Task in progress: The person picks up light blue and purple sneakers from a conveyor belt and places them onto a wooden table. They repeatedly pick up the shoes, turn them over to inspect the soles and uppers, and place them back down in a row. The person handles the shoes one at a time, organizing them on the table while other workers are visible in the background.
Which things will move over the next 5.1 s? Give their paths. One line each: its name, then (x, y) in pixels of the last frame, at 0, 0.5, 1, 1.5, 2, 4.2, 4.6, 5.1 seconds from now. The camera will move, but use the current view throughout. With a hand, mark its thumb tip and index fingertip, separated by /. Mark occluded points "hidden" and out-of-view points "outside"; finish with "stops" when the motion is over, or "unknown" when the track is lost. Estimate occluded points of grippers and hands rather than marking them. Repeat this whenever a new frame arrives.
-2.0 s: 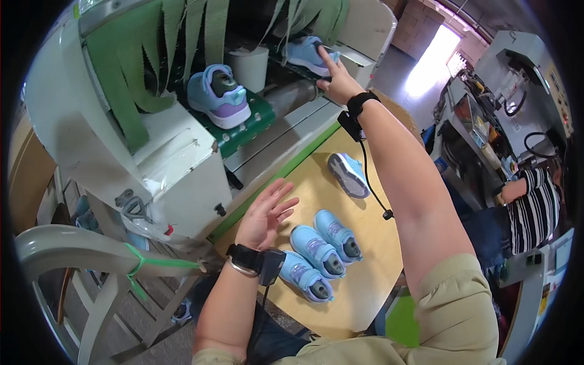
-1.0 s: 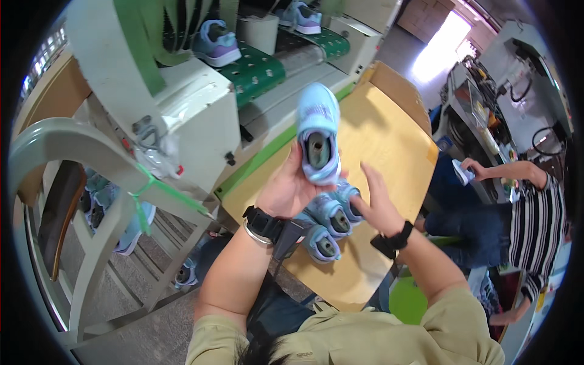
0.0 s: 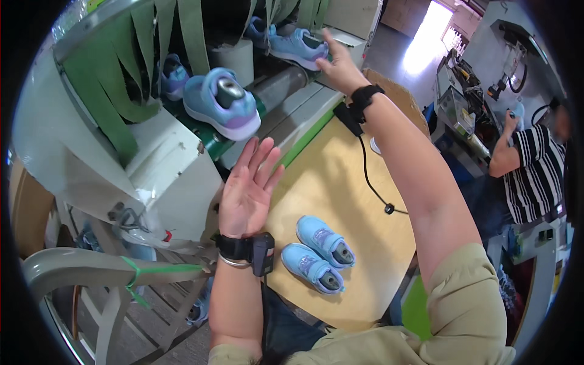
light blue and purple sneaker: (299, 48) (284, 64) (284, 64) (284, 64) (284, 64) hidden hidden hidden
light blue and purple sneaker: (375, 146) (375, 171) (357, 227) (348, 221) (348, 222) (353, 235) (349, 228) (363, 128)
light blue and purple sneaker: hidden hidden hidden hidden (364, 126) (302, 182) (241, 142) (221, 123)
left hand: (240, 165)/(255, 138) (264, 172)/(281, 149) (296, 194)/(302, 180) (310, 229)/(307, 218) (310, 232)/(305, 221) (285, 196)/(315, 182) (244, 162)/(265, 133) (233, 160)/(259, 144)
right hand: (317, 57)/(323, 31) (379, 148)/(380, 165) (360, 246)/(371, 221) (350, 236)/(360, 215) (350, 237)/(360, 216) (366, 224)/(369, 168) (358, 256)/(366, 224) (376, 144)/(391, 117)

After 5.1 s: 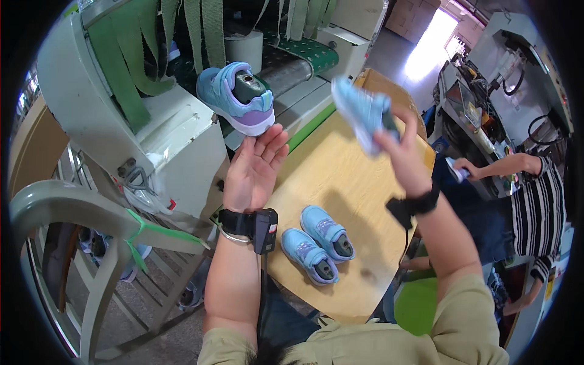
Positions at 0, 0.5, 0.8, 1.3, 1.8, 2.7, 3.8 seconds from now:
light blue and purple sneaker: (365, 114) (293, 32) stops
light blue and purple sneaker: (235, 97) (217, 69) stops
light blue and purple sneaker: hidden (364, 139) (364, 139) (381, 159) (359, 219) (366, 221) (362, 216)
left hand: (240, 138)/(265, 125) (231, 142)/(256, 117) (246, 144)/(270, 122) (278, 152)/(298, 136) (328, 228)/(331, 213) (303, 221)/(301, 204) (304, 217)/(301, 201)
right hand: (376, 133)/(391, 109) (332, 74)/(327, 52) (375, 111)/(378, 100) (373, 151)/(383, 144) (347, 234)/(353, 210) (345, 229)/(353, 209) (346, 226)/(353, 210)

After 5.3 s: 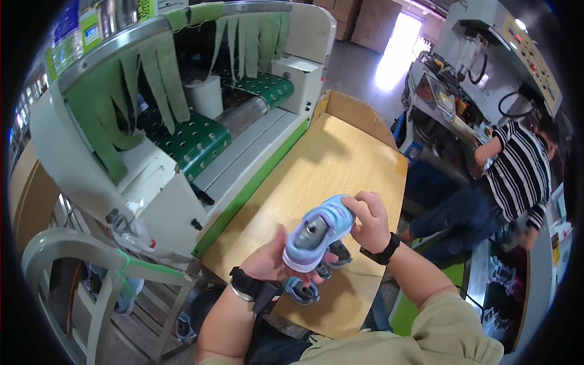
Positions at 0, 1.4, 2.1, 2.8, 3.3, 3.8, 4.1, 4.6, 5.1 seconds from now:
light blue and purple sneaker: (319, 233) (165, 127) (165, 127) (165, 127) (165, 127) (165, 127) (165, 127) hidden hidden
light blue and purple sneaker: hidden (351, 149) (328, 194) (324, 239) (323, 238) (323, 238) (323, 239) (319, 244) (319, 244)
light blue and purple sneaker: hidden hidden hidden hidden (321, 162) (321, 162) (321, 162) (321, 162) (302, 139)
left hand: (280, 224)/(325, 236) (213, 190)/(218, 164) (228, 193)/(240, 171) (239, 211)/(250, 192) (238, 210)/(249, 191) unknown
right hand: (349, 218)/(347, 198) (290, 114)/(302, 92) (337, 210)/(334, 189) (324, 252)/(328, 232) (325, 251)/(329, 232) (325, 251)/(329, 232) (325, 251)/(329, 232) (321, 238)/(319, 228) (288, 163)/(294, 152)

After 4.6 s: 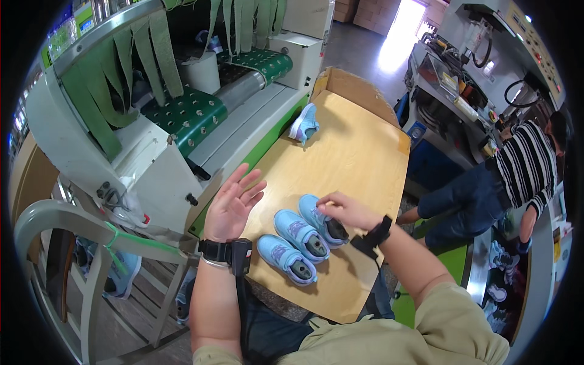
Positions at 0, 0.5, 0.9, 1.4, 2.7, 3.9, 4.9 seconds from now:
light blue and purple sneaker: (304, 124) (300, 111) (320, 141) (342, 200) (327, 206) stops
light blue and purple sneaker: hidden hidden hidden hidden (351, 110) (340, 183) (345, 182)
left hand: (233, 183)/(245, 166) (237, 181)/(248, 164) (241, 180)/(252, 164) (242, 181)/(253, 164) (251, 181)/(263, 168) (252, 185)/(262, 169) (282, 195)/(287, 179)
right hand: (321, 214)/(319, 204) (287, 138)/(293, 127) (326, 158)/(341, 136) (347, 217)/(355, 191) (353, 123)/(364, 118) (345, 195)/(353, 175) (350, 192)/(356, 174)

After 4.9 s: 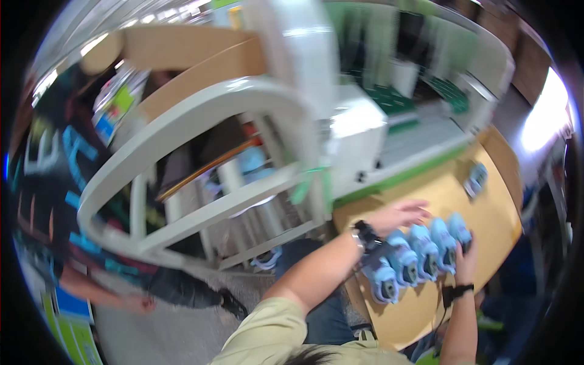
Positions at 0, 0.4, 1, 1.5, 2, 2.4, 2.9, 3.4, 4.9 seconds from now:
light blue and purple sneaker: (475, 179) (475, 179) (461, 182) (472, 229) (468, 226) (469, 226) stops
left hand: (420, 215)/(427, 204) (408, 207)/(416, 199) (408, 204)/(416, 194) (395, 214)/(400, 202) (341, 260)/(346, 251) (370, 238)/(376, 234) (377, 237)/(381, 231) (375, 239)/(378, 230) (377, 241)/(381, 234)
right hand: (459, 244)/(471, 231) (462, 235)/(467, 231) (466, 193)/(473, 180) (472, 245)/(483, 230) (464, 242)/(474, 230) (464, 243)/(476, 232) (468, 246)/(477, 237) stops

